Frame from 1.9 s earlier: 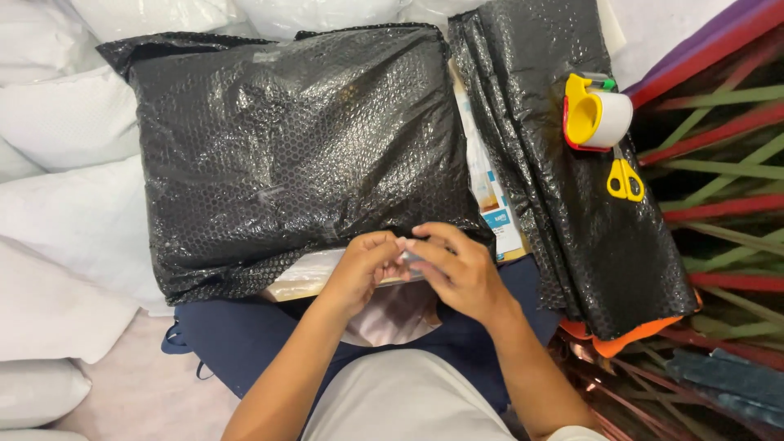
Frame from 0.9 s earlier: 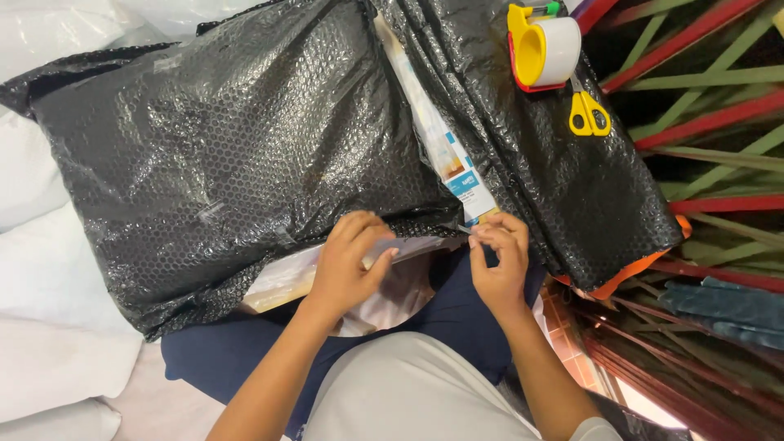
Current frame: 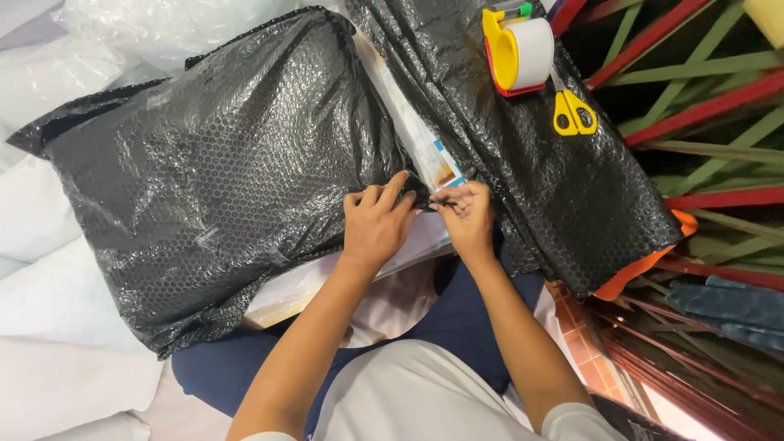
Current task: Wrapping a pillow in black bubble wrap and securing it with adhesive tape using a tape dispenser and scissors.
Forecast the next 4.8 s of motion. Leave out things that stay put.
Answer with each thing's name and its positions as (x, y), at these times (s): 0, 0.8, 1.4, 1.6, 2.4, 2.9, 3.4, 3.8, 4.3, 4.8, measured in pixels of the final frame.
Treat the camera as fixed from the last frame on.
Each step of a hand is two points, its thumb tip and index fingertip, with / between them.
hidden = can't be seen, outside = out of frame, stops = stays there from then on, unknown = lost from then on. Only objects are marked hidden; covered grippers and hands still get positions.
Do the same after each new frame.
small piece of clear tape: (432, 202) (419, 190) (412, 186) (411, 186) (407, 185) (405, 186) (407, 184) (411, 183) (426, 174) (410, 182)
left hand: (414, 207)/(409, 195) (412, 203)/(400, 204) (408, 190)/(401, 187) (406, 192)/(404, 189) (403, 185)/(396, 186) (401, 182)/(395, 182) stops
right hand: (437, 205)/(457, 189) (421, 189)/(447, 177) (414, 187)/(439, 172) (414, 187)/(437, 171) (410, 186)/(434, 167) (407, 186)/(432, 165) (409, 186)/(435, 165) (411, 184)/(432, 163) (425, 172)/(432, 168) (419, 177)/(419, 171)

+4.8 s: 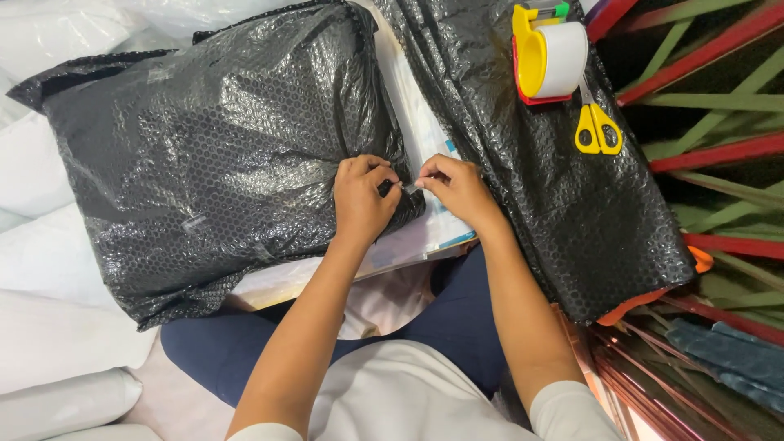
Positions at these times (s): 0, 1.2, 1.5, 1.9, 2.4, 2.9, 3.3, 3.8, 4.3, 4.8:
left hand: (396, 185)/(394, 182) (396, 187)/(393, 184) (396, 186)/(394, 185) (395, 185)/(393, 184) (403, 193)/(395, 175) (405, 192)/(394, 167) (402, 195)/(397, 165) (403, 195)/(400, 166) (401, 192)/(402, 180) (401, 190)/(404, 188)
right hand: (422, 182)/(422, 176) (423, 187)/(419, 181) (417, 188)/(414, 179) (410, 187)/(411, 178) (410, 183)/(408, 173) (410, 184)/(408, 172) (407, 183)/(404, 168) (407, 182)/(408, 170) (405, 179)/(412, 165) (405, 175)/(411, 167)

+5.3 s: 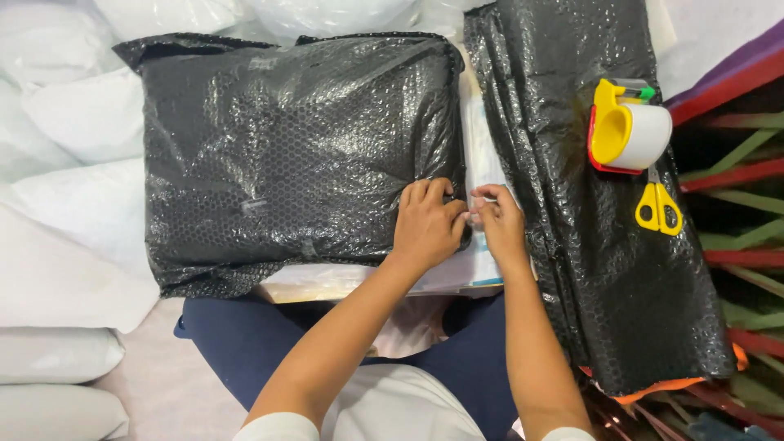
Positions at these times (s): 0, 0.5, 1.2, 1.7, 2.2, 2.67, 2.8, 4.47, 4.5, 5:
pillow wrapped in black bubble wrap: (301, 157) (295, 163) (329, 161) (335, 164) (325, 160) (330, 158) (335, 154) (337, 142) (336, 142) (338, 153)
left hand: (463, 216)/(460, 212) (153, 231)/(128, 217) (202, 279)/(194, 244) (198, 316)/(188, 303) (201, 315)/(204, 312) (212, 310)/(215, 306) (218, 308)/(218, 303) (194, 272)/(204, 269) (189, 268)/(204, 269) (182, 249)/(192, 249)
right hand: (479, 200)/(478, 190) (414, 264)/(421, 218) (420, 265)/(402, 231) (275, 283)/(266, 284) (251, 292)/(232, 294) (257, 303)/(231, 300) (262, 301)/(236, 296) (258, 261)/(252, 261) (258, 261)/(252, 260) (350, 257)/(346, 249)

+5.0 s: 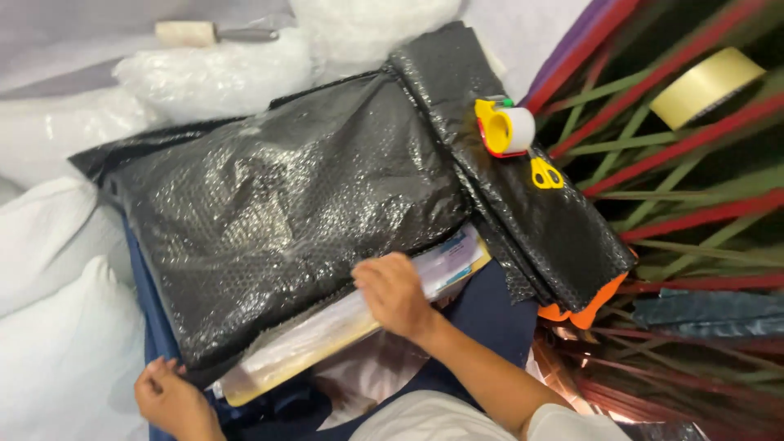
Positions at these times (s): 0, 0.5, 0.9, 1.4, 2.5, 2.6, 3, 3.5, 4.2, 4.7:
yellow tape dispenser with tape roll: (505, 127) (506, 127) (505, 144) (368, 289) (372, 339) (372, 340) (367, 346) (368, 353) (329, 278) (323, 252)
left hand: (151, 366)/(161, 362) (210, 338)/(196, 329) (343, 293)/(343, 278) (360, 279)/(349, 258) (363, 319)/(367, 299) (361, 320)/(366, 299) (359, 322)/(364, 307) (371, 326)/(371, 313) (330, 268)/(309, 233) (328, 237)/(319, 203)
right hand: (359, 278)/(354, 273) (505, 145)/(539, 130) (500, 179)/(525, 168) (399, 351)/(399, 308) (373, 292)/(379, 295) (374, 288)/(379, 293) (376, 282)/(378, 287) (375, 292)/(377, 294) (335, 223)/(343, 228) (316, 195)/(319, 191)

